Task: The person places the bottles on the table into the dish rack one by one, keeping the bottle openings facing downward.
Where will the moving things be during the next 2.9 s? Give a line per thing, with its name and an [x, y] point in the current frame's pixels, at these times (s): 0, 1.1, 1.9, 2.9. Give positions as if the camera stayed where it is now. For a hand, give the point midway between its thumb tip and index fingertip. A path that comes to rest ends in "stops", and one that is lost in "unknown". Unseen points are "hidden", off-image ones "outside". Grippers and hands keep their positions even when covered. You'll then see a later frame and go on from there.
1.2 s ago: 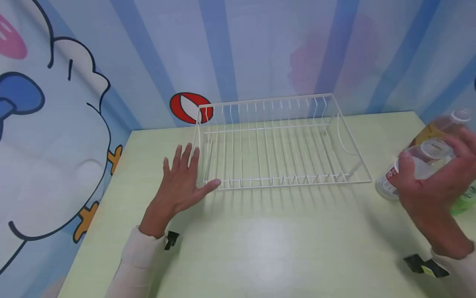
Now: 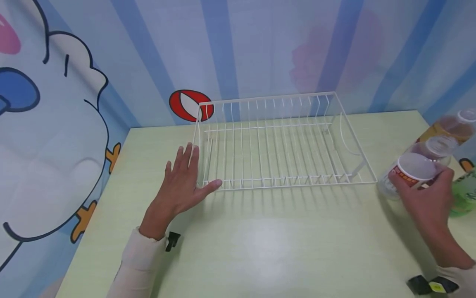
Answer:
clear bottle with white label: [416, 168] [415, 133] [384, 119] [320, 118]
right hand: [398, 168] [397, 141] [374, 127] [327, 122]

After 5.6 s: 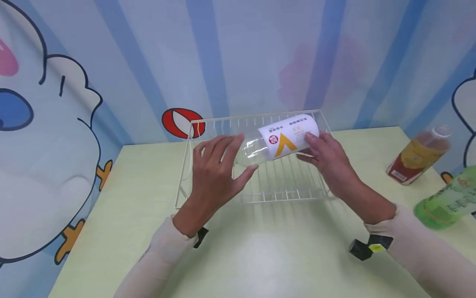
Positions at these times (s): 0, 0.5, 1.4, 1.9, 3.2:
clear bottle with white label: [274, 142] [275, 144] [310, 127] [307, 125] [237, 138]
left hand: [249, 150] [249, 154] [203, 168] [196, 176] [198, 179]
right hand: [299, 134] [294, 134] [327, 117] [323, 114] [239, 118]

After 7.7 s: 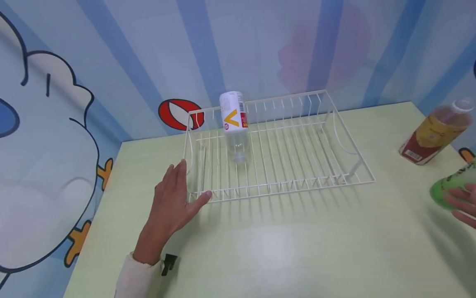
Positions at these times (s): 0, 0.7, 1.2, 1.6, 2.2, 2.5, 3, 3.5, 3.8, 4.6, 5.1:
green tea bottle: [463, 179] [463, 179] [467, 176] [471, 174] [457, 151] [453, 143] [435, 131] [413, 137] [395, 139] [362, 151] [349, 159]

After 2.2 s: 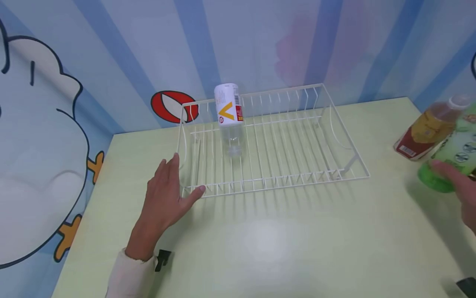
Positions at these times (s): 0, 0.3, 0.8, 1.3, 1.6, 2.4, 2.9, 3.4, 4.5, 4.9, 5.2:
green tea bottle: [458, 150] [455, 143] [439, 131] [417, 135] [404, 137] [364, 149] [347, 155] [324, 159] [275, 168] [275, 165] [274, 163]
left hand: [194, 171] [194, 171] [194, 170] [194, 170] [193, 171] [197, 171] [200, 167] [218, 174] [258, 171] [253, 173] [249, 173]
right hand: [439, 153] [434, 151] [409, 146] [398, 146] [392, 146] [366, 154] [352, 158] [332, 155] [291, 158] [300, 149] [315, 135]

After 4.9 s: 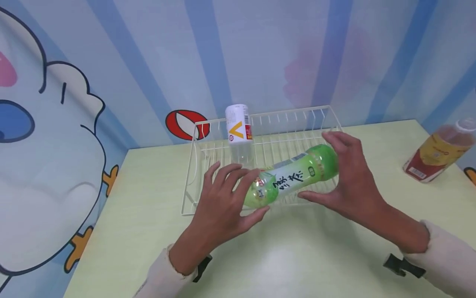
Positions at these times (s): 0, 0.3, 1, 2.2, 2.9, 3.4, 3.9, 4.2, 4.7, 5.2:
green tea bottle: [284, 179] [284, 176] [290, 174] [306, 169] [316, 158] [317, 133] [301, 131] [291, 129] [280, 130] [272, 128]
left hand: [262, 188] [258, 187] [261, 186] [204, 188] stops
right hand: [307, 165] [322, 152] [310, 157] [330, 151] [335, 137] [331, 109] [305, 109] [296, 107] [281, 108] [269, 100]

